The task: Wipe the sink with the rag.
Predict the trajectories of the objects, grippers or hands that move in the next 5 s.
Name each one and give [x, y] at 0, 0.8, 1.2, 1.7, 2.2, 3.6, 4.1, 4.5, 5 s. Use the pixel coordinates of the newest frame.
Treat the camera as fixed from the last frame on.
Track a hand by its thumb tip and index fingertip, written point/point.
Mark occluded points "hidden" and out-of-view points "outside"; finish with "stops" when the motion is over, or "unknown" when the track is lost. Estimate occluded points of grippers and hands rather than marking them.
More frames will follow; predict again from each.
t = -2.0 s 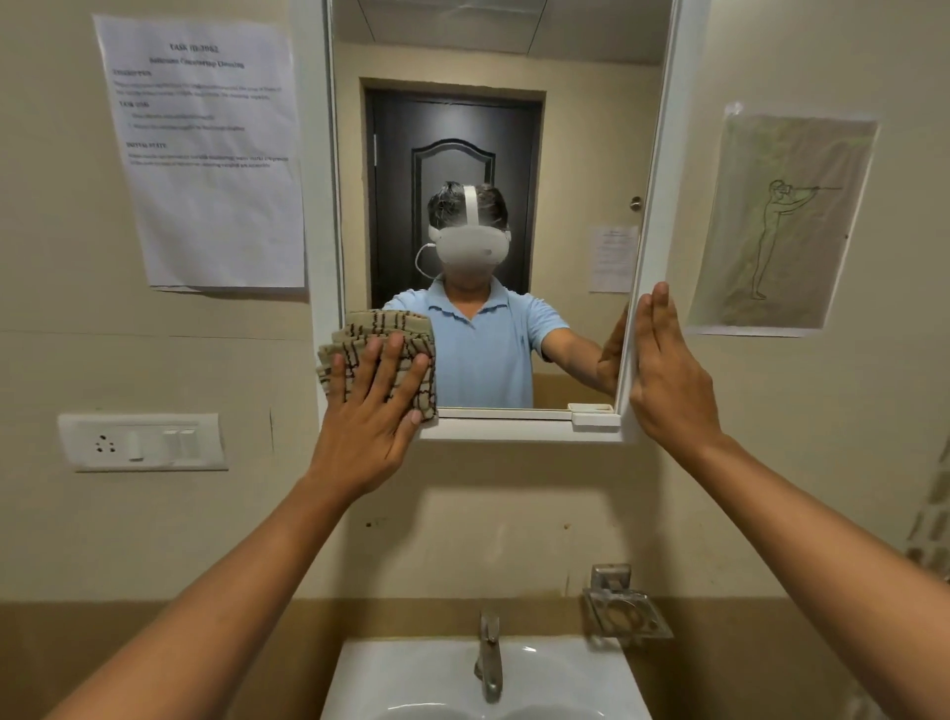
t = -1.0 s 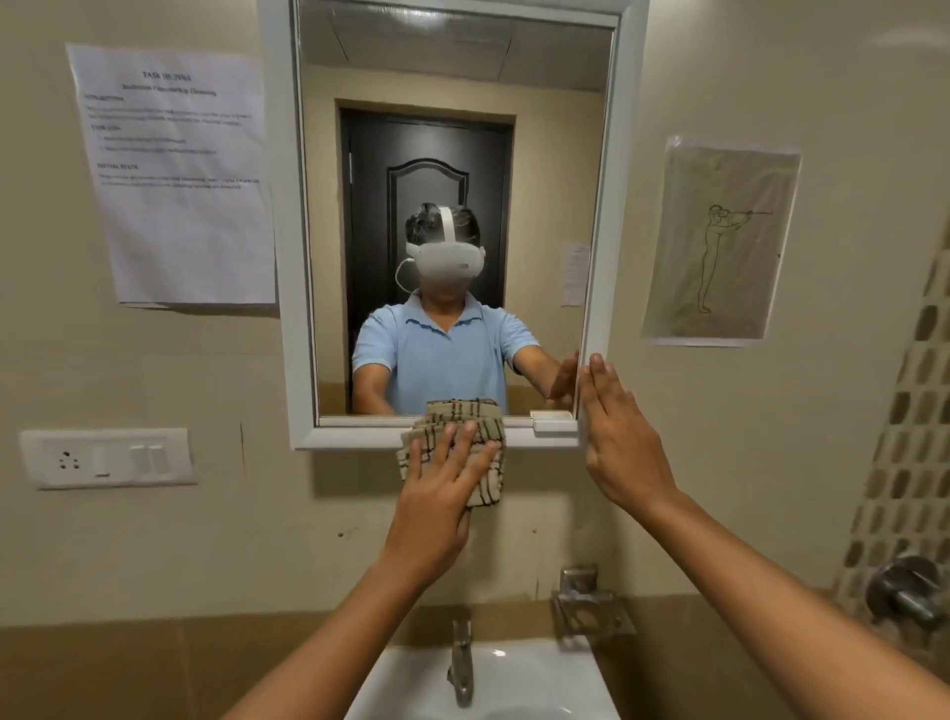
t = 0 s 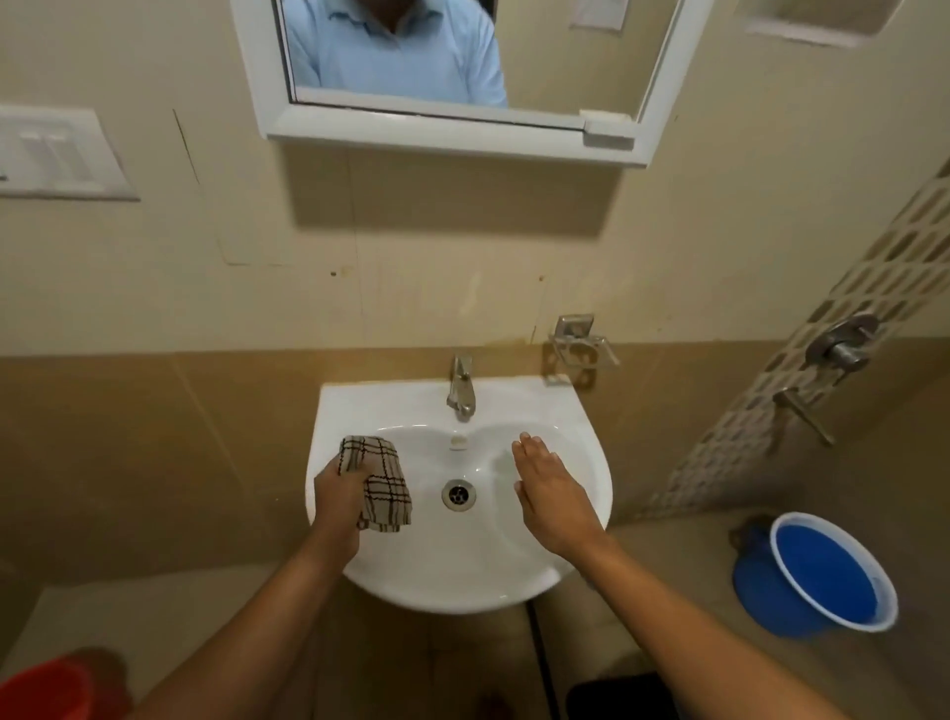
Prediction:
beige plaid rag: [376, 481] [347, 403] [398, 403] [377, 403] [391, 403] [501, 397] [542, 399] [579, 432] [592, 507]
left hand: [370, 465]/[377, 454] [359, 431]/[358, 393] [430, 424]/[413, 394] [398, 431]/[393, 391] [418, 427]/[408, 393] [528, 419]/[515, 383] [575, 408]/[562, 382] [611, 454]/[600, 419] [618, 523]/[607, 486]
right hand: [522, 478]/[521, 435] [512, 422]/[512, 398] [534, 428]/[526, 398] [544, 435]/[524, 400] [552, 433]/[533, 395] [579, 425]/[564, 397] [584, 428]/[580, 409] [608, 423]/[594, 425] [619, 473]/[611, 473]

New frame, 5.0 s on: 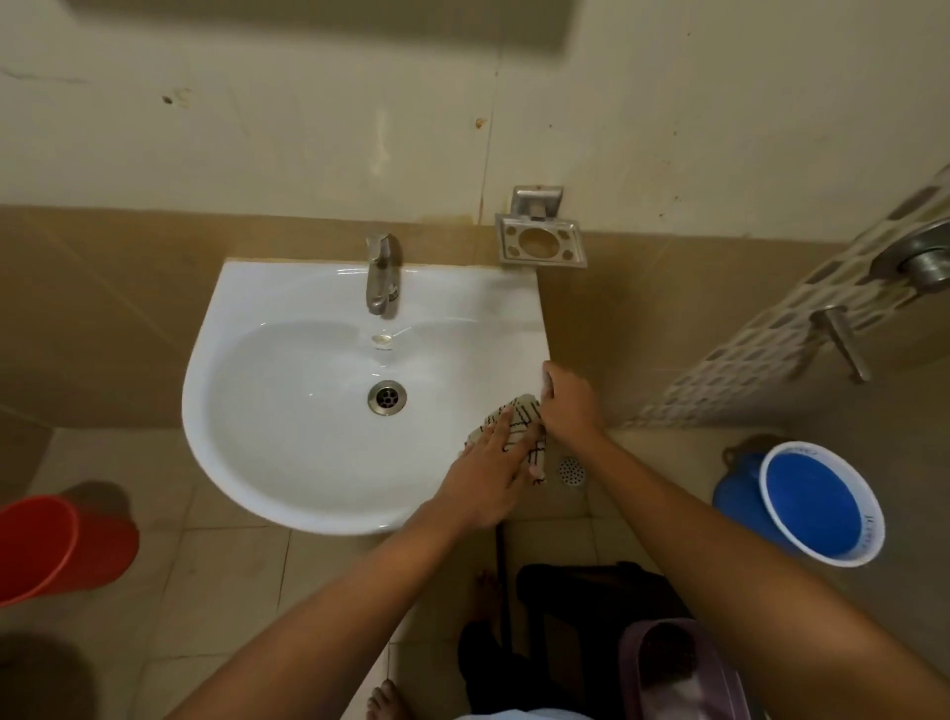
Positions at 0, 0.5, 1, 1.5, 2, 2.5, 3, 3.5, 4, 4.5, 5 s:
beige plaid rag: [509, 436] [420, 501] [272, 484] [416, 477] [364, 496] [237, 428] [245, 346] [275, 318] [370, 357] [461, 348] [414, 404]
left hand: [533, 460]/[534, 415] [426, 529]/[420, 477] [271, 512]/[283, 468] [437, 483]/[430, 470] [363, 521]/[367, 492] [236, 458]/[260, 427] [239, 381]/[262, 326] [301, 372]/[278, 294] [374, 317]/[352, 361] [492, 347]/[444, 352] [410, 434]/[417, 393]
right hand: [559, 399]/[548, 398] [476, 466]/[483, 449] [463, 476]/[475, 473] [468, 484]/[476, 468] [460, 478]/[473, 471] [445, 460]/[469, 459] [443, 441]/[477, 435] [456, 410]/[484, 399] [501, 371]/[513, 353] [526, 375]/[519, 357] [518, 381]/[513, 360]

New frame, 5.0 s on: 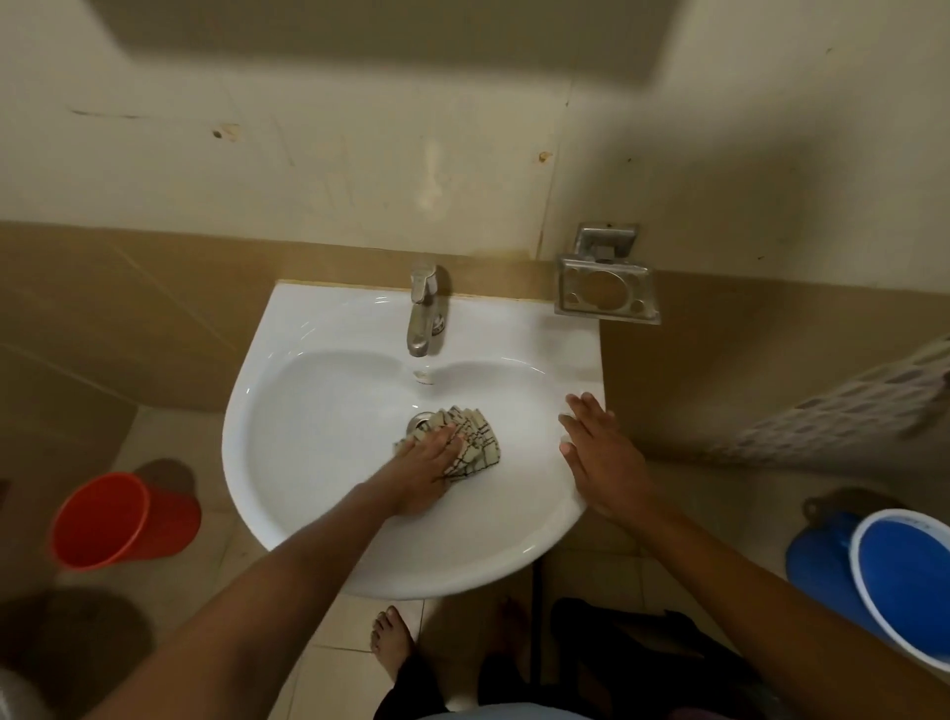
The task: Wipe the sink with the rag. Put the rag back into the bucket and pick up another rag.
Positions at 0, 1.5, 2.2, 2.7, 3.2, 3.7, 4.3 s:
beige plaid rag: [453, 442] [447, 514] [392, 555] [357, 616] [400, 651] [511, 682] outside
left hand: [446, 476]/[457, 431] [432, 534]/[457, 504] [367, 597]/[407, 535] [352, 600]/[375, 576] [388, 617]/[403, 595] [523, 643]/[542, 634] outside
right hand: [566, 439]/[562, 411] [566, 445]/[561, 415] [528, 510]/[534, 469] [405, 617]/[452, 553] [425, 630]/[440, 598] [560, 648]/[592, 617] outside

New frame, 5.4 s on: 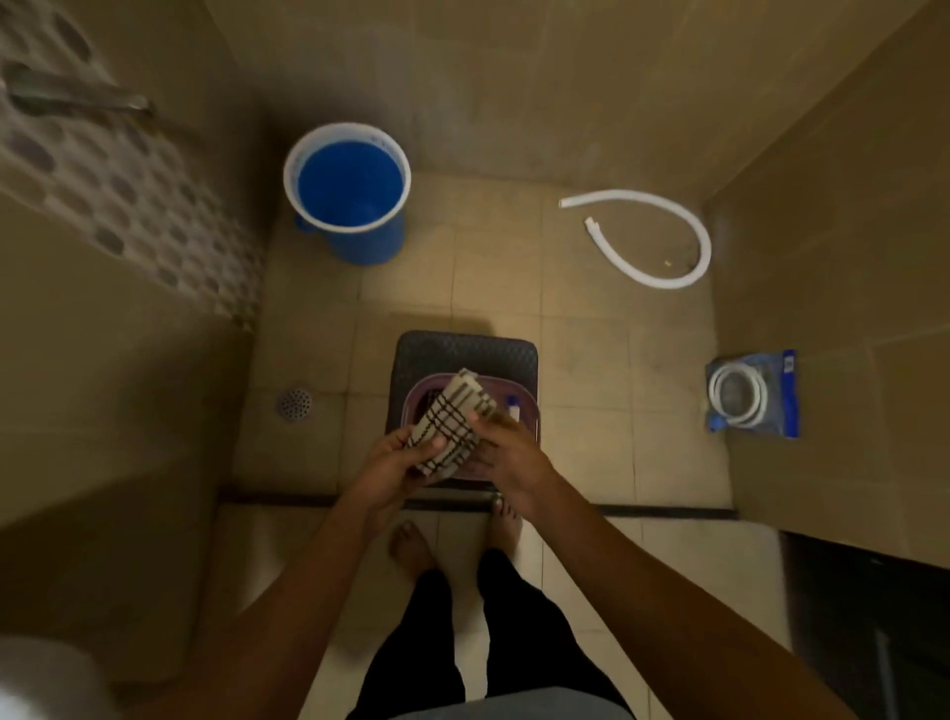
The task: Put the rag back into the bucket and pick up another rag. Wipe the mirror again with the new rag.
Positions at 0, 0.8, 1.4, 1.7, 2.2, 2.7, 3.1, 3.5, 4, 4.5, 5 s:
beige plaid rag: [451, 423] [474, 469] [490, 483] [477, 467] [443, 415] [436, 423] [433, 422] hidden hidden hidden hidden
dark brown checkered rag: hidden [439, 408] [451, 411] [433, 416] [376, 438] [384, 448] [384, 450] [405, 444] [383, 453] [295, 577] outside
left hand: [452, 448]/[447, 439] [442, 427]/[433, 420] [450, 426]/[434, 419] [434, 420]/[423, 411] [367, 436]/[372, 423] [371, 445]/[378, 431] [372, 448]/[379, 433] [385, 446]/[403, 431] [354, 427]/[385, 420] [263, 586]/[289, 544] outside
right hand: [464, 419]/[459, 414] [469, 469]/[477, 453] [486, 486]/[492, 464] [479, 467]/[479, 452] [450, 414]/[448, 401] [442, 419]/[442, 420] [442, 416]/[448, 414] [413, 414]/[398, 426] [364, 426]/[368, 437] [280, 511]/[293, 511] outside

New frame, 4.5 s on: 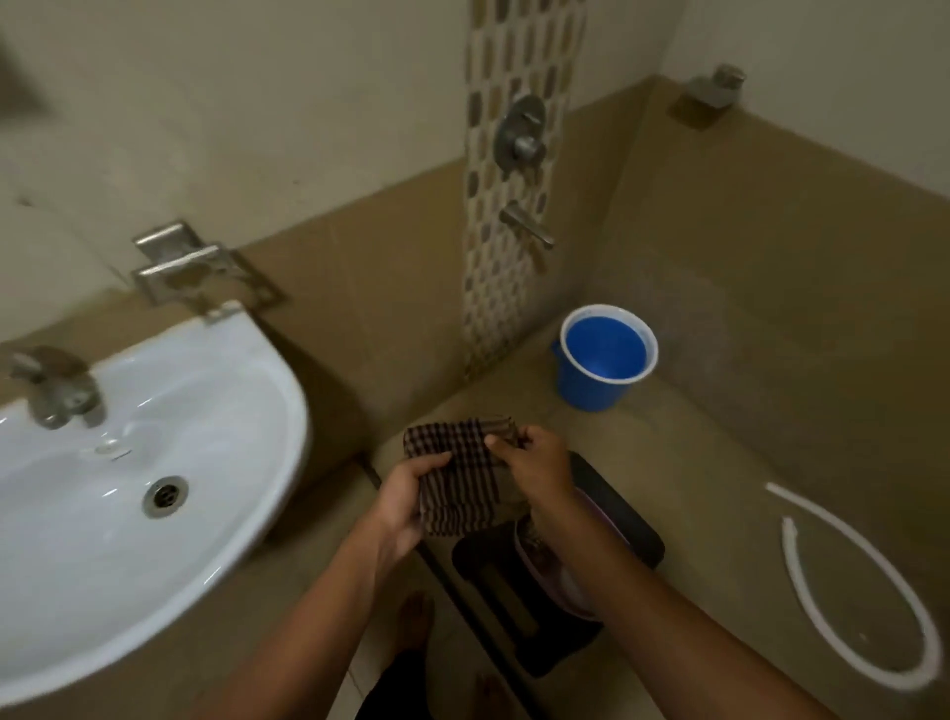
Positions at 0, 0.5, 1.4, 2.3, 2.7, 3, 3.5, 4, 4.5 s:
dark brown checkered rag: [460, 474] [235, 547] outside hidden hidden hidden hidden hidden hidden
left hand: [451, 459]/[470, 457] [219, 535]/[239, 518] outside unknown
right hand: [486, 436]/[493, 440] [265, 496]/[292, 492] outside unknown

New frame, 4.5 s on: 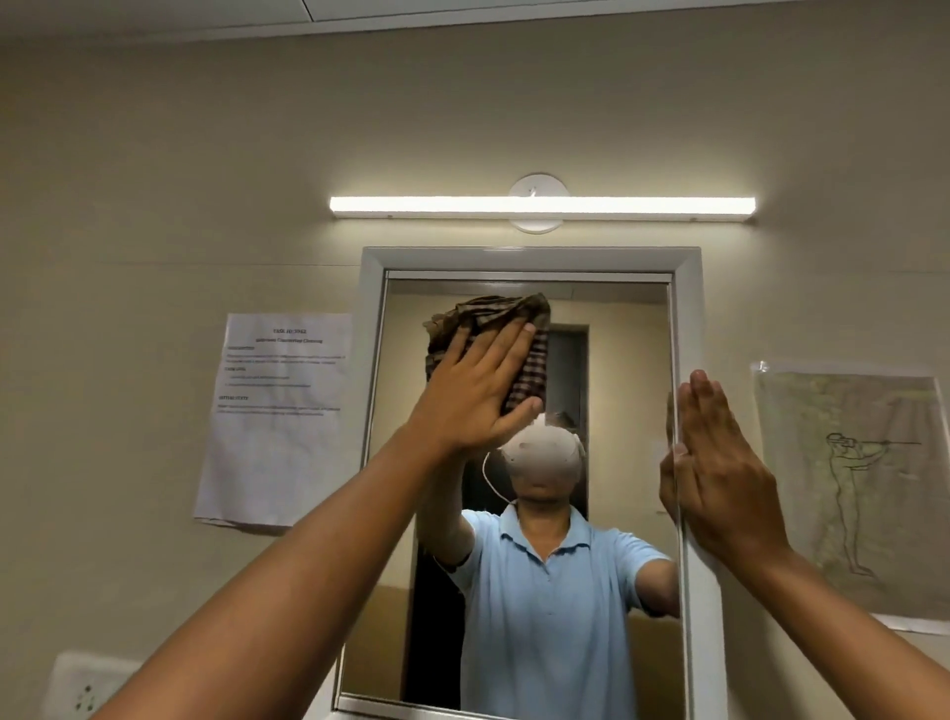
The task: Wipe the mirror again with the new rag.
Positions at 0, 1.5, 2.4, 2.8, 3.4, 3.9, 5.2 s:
dark brown checkered rag: [488, 350] [614, 437] [618, 407] [595, 479] [394, 447] [477, 492] [488, 508]
left hand: [537, 397]/[527, 327] [673, 497]/[652, 421] [678, 458]/[663, 388] [635, 546]/[632, 462] [444, 494]/[432, 421] [533, 538]/[515, 464] [519, 563]/[521, 487]
right hand: [683, 446]/[691, 383] [690, 459]/[694, 393] [701, 468]/[699, 399] [700, 476]/[700, 407] [694, 483]/[693, 413] [703, 512]/[701, 439] [703, 523]/[701, 451]

